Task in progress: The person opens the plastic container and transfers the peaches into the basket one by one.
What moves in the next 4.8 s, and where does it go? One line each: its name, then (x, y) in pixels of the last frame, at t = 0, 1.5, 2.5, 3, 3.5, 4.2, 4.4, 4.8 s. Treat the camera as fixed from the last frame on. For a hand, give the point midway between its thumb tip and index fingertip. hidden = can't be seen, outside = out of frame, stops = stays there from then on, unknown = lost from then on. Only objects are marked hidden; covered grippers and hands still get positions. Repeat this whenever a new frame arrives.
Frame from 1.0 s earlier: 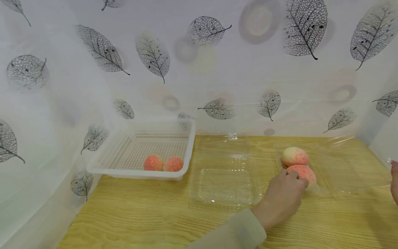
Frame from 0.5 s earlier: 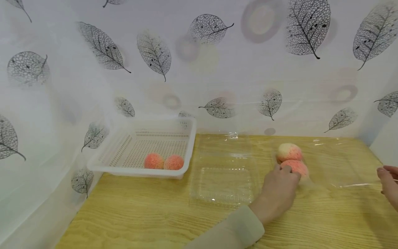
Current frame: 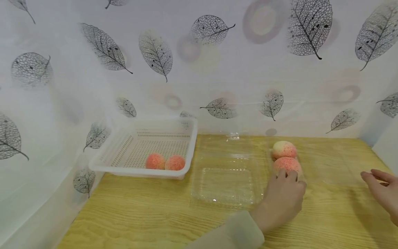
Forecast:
clear plastic clamshell container: (308, 163) (296, 156) stops
pink peach: (287, 168) (279, 160) stops
yellow and pink peach: (284, 150) (275, 144) stops
left hand: (300, 195) (294, 193) (295, 190) (257, 180) (215, 173) (157, 171) (148, 172) (140, 173)

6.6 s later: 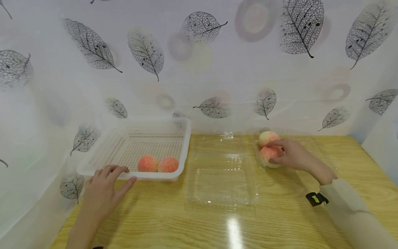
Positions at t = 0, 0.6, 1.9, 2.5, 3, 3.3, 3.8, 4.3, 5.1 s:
pink peach: (272, 156) (272, 156) (274, 153) (271, 146) (264, 144) (260, 142) (253, 140) (241, 136) (218, 133)
right hand: (267, 155) (267, 154) (271, 149) (269, 143) (262, 141) (258, 141) (252, 140) (238, 135) (215, 133)

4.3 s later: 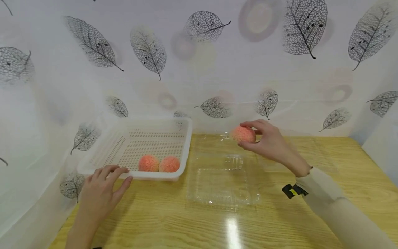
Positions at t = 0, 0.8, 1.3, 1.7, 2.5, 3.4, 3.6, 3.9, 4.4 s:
pink peach: (243, 136) (220, 133) (209, 133) (201, 134) (182, 136) (166, 141) (163, 141) (159, 141) (159, 144)
right hand: (240, 136) (217, 132) (205, 134) (196, 135) (177, 137) (161, 142) (159, 142) (155, 141) (154, 145)

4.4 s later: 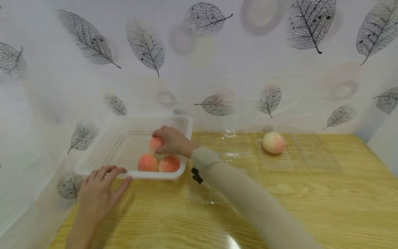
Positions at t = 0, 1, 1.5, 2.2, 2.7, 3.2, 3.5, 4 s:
right hand: (153, 145) (161, 145) (160, 146) (168, 141) (173, 142) (181, 142) (186, 141) (196, 140)

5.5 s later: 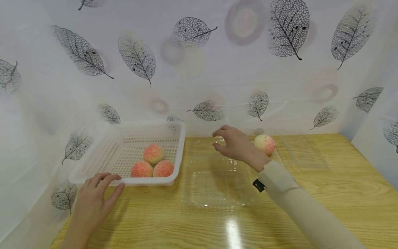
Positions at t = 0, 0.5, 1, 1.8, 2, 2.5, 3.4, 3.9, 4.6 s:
right hand: (213, 142) (223, 140) (239, 139) (256, 141) (257, 142) (256, 146) stops

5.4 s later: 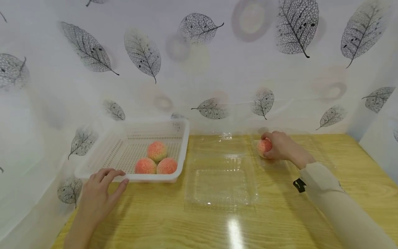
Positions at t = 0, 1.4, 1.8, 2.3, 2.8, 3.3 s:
yellow and pink peach: (266, 148) (268, 148) (268, 141) (265, 138) (260, 135) (254, 134)
right hand: (263, 147) (266, 147) (264, 142) (260, 138) (255, 135) (250, 134)

